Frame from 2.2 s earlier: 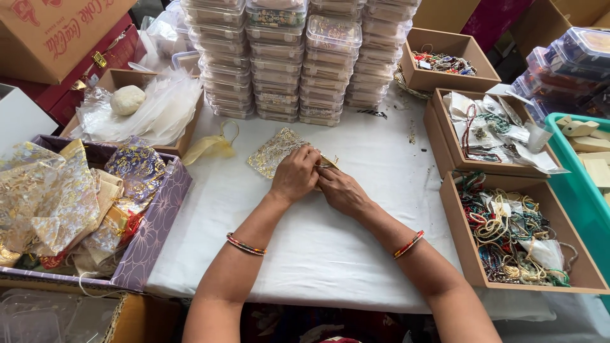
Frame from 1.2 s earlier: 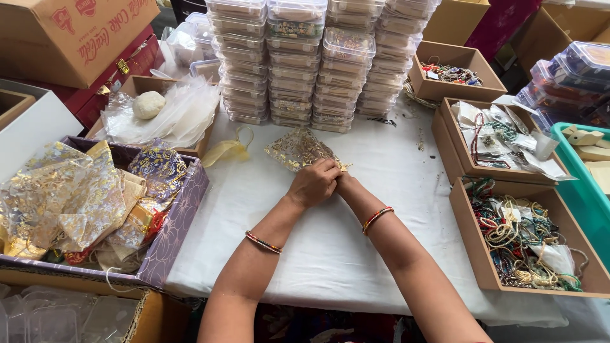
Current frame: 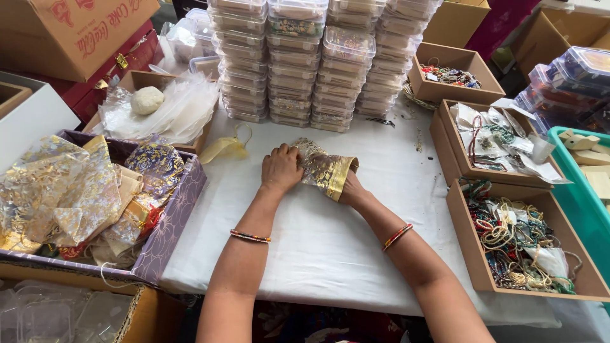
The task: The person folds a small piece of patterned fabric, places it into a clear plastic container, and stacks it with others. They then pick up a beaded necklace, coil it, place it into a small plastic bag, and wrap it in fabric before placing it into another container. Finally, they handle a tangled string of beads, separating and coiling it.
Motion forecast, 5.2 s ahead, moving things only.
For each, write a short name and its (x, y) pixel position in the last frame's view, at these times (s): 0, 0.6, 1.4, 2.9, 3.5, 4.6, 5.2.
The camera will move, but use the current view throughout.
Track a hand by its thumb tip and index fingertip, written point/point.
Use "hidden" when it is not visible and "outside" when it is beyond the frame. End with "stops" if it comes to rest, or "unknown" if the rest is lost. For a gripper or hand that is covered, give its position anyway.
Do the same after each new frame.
gold patterned fabric pouch: (322, 169) (311, 169) (370, 172) (339, 160) (335, 169) (350, 160) (328, 181)
left hand: (298, 166)/(295, 157) (298, 168)/(298, 163) (327, 216)/(350, 158) (317, 166)/(320, 162) (303, 162)/(311, 159) (333, 189)/(335, 171) (328, 176)/(329, 162)
right hand: (320, 181)/(314, 166) (314, 203)/(312, 172) (390, 131)/(387, 120) (366, 159)/(363, 153) (371, 160)/(367, 159) (342, 171)/(341, 162) (325, 191)/(329, 172)

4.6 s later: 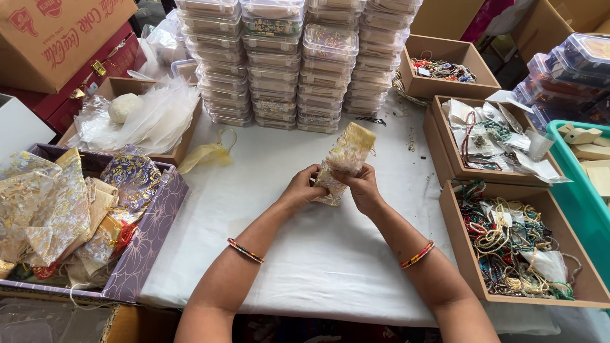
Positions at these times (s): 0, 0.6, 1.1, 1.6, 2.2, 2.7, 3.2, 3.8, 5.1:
gold patterned fabric pouch: (344, 162) (322, 185) (334, 173) (324, 179) (317, 176) (321, 181) (321, 186) (320, 192) (319, 186)
left hand: (328, 193)/(330, 174) (322, 180)/(323, 164) (319, 168)/(320, 158) (323, 189)/(317, 160) (311, 165)/(313, 161) (318, 174)/(317, 168) (311, 172)/(317, 166) (316, 174)/(321, 170) unknown
right hand: (337, 174)/(335, 165) (319, 196)/(322, 177) (335, 176)/(333, 167) (323, 191)/(325, 168) (322, 190)/(322, 175) (334, 172)/(332, 167) (338, 165)/(333, 172) (329, 181)/(322, 173) (327, 178)/(325, 173)

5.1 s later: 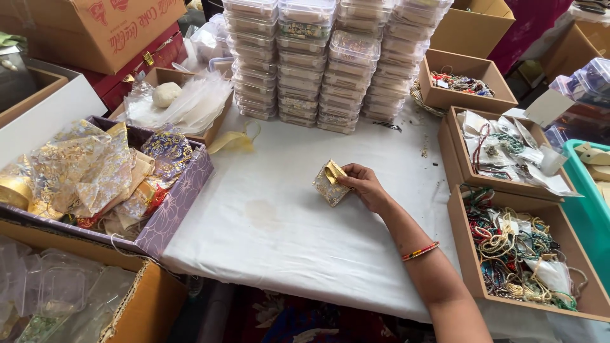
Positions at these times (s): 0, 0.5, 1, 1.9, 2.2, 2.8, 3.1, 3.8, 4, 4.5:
gold patterned fabric pouch: (332, 184) (330, 183) (345, 170) (329, 171) (332, 175) (337, 174) (338, 173) (337, 178) (337, 181) (331, 182)
clear plastic lidded container: hidden hidden (279, 170) (334, 168) (339, 168) stops
right hand: (340, 177)/(340, 173) (338, 178)/(338, 173) (355, 169)/(355, 163) (337, 177)/(334, 171) (340, 183)/(338, 176) (347, 182)/(346, 170) (346, 185)/(344, 170) (344, 183)/(346, 175) (346, 185)/(346, 177) (339, 189)/(340, 179)

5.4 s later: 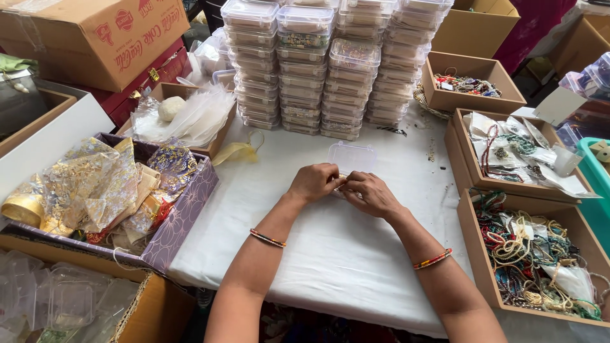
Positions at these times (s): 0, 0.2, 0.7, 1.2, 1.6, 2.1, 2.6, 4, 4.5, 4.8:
clear plastic lidded container: (350, 167) (350, 174) (345, 181) (347, 184) (345, 184) (344, 182) (343, 170) (360, 32) (349, 35) (349, 35)
left hand: (341, 174)/(330, 172) (341, 188)/(335, 182) (352, 199)/(347, 155) (340, 201)/(346, 168) (339, 203)/(347, 167) (338, 202)/(343, 166) (341, 180)/(340, 164) (343, 156)/(338, 161) (346, 166)/(341, 168) (330, 163)/(328, 161)
right hand: (347, 193)/(343, 190) (355, 175)/(365, 156) (370, 172)/(358, 173) (348, 203)/(343, 185) (348, 204)/(342, 177) (347, 202)/(345, 176) (352, 180)/(353, 159) (377, 48)/(377, 36) (403, 50)/(412, 34) (471, 120)/(478, 104)

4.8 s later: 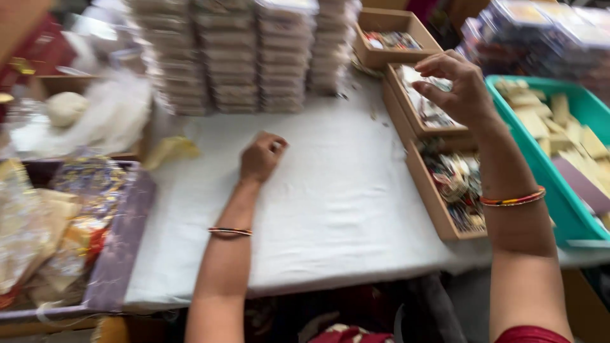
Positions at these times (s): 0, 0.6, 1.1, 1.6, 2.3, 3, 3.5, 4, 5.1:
tangled turquoise bead strings: hidden hidden hidden hidden (447, 175) (430, 171) (415, 167) (415, 167) (425, 93)
cream bead strand: hidden (463, 190) (497, 158) (489, 167) (477, 179) (477, 179) (477, 179) (477, 179) hidden
teal and pink bead strand: hidden hidden hidden hidden (489, 140) (409, 144) (345, 148) hidden hidden
left hand: (286, 146)/(283, 144) (249, 127)/(248, 128) (253, 129)/(252, 130) (255, 130)/(255, 132) (255, 131)/(256, 133) (261, 134)/(259, 133) (264, 132)/(263, 133) (266, 136)/(265, 135) (267, 136)/(266, 137)
right hand: (417, 84)/(421, 67) (470, 189)/(469, 178) (512, 149)/(511, 150) (447, 174)/(446, 169) (519, 120)/(519, 118) unknown

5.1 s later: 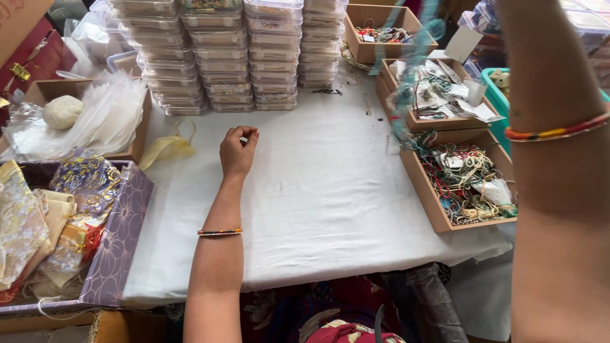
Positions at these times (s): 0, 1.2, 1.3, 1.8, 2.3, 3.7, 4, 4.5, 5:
tangled turquoise bead strings: (410, 81) (298, 152) (293, 153) (290, 153) (286, 150) (284, 155) (274, 159) (274, 159) (259, 156)
dark maroon bead strand: hidden (303, 188) (302, 190) (416, 117) hidden hidden hidden hidden hidden
white and dark beaded necklace with red tassel: hidden (300, 145) (300, 145) (300, 145) (294, 145) (300, 163) (277, 168) (259, 125) (195, 104)
left hand: (256, 131)/(255, 132) (263, 150)/(271, 142) (283, 159)/(284, 149) (297, 171)/(290, 158) (280, 140)/(279, 140) (274, 151)/(272, 147) (273, 128)/(275, 136) (253, 113)/(263, 110) (199, 113)/(202, 94)
right hand: (411, 23)/(404, 5) (312, 185)/(312, 175) (314, 188)/(315, 181) (431, 116)/(428, 117) (331, 147)/(329, 140) (373, 86)/(378, 79) (293, 140)/(294, 132) (272, 154)/(267, 142) (251, 184)/(247, 145)

